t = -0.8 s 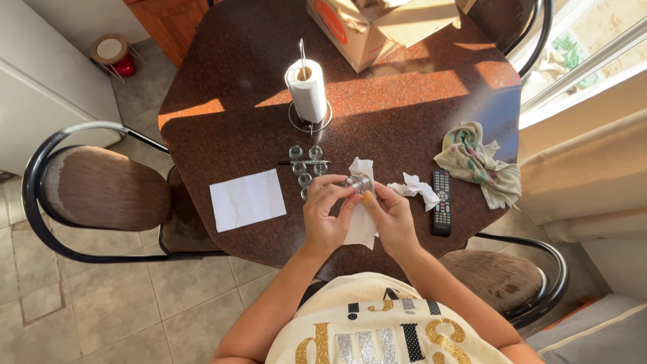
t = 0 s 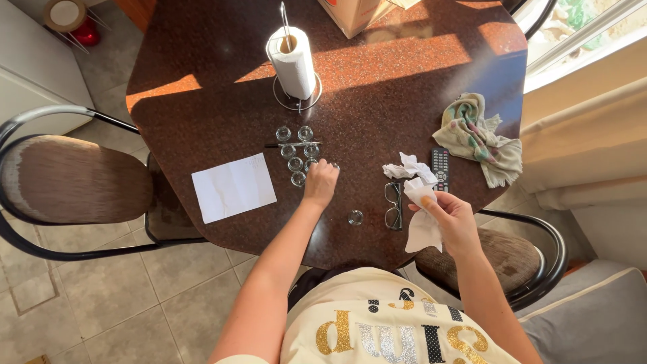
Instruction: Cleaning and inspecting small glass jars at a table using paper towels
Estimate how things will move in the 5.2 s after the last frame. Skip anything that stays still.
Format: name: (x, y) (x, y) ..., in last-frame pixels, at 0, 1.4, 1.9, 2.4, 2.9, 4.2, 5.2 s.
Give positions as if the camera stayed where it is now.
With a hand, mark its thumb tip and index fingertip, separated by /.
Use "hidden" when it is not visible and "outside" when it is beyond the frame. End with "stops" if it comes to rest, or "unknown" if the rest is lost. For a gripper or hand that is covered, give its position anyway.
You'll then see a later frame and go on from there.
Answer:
small glass jar: (355, 217) (336, 198) (340, 215) (344, 200) (344, 183) (359, 213) (333, 205)
white paper towel sheet: (423, 214) (380, 192) (369, 239) (389, 214) (372, 175) (398, 227) (404, 159)
crumpled white paper towel: (409, 169) (409, 169) (409, 169) (409, 169) (409, 169) (409, 169) (390, 169)
left hand: (337, 172)/(336, 175) (344, 213)/(335, 178) (347, 237)/(350, 207) (346, 199)/(349, 196) (352, 197)/(337, 166) (347, 223)/(348, 215) (329, 220)/(329, 210)
right hand: (420, 200)/(418, 196) (377, 195)/(376, 192) (354, 231)/(365, 226) (365, 186)/(380, 204) (362, 208)/(363, 180) (363, 244)/(365, 229) (388, 174)/(401, 155)

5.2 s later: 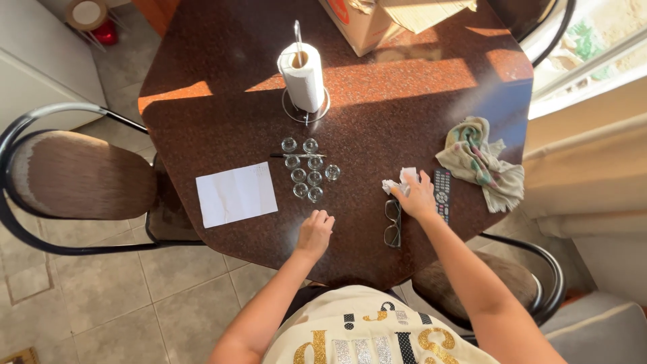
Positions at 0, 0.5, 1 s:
white paper towel sheet: (408, 178) (377, 197) (311, 269)
crumpled white paper towel: (394, 187) (377, 186) (305, 269)
left hand: (330, 233)/(330, 224) (355, 214)/(348, 197) (300, 233)/(309, 241)
right hand: (392, 192)/(405, 174) (382, 181)/(380, 175) (321, 278)/(313, 264)

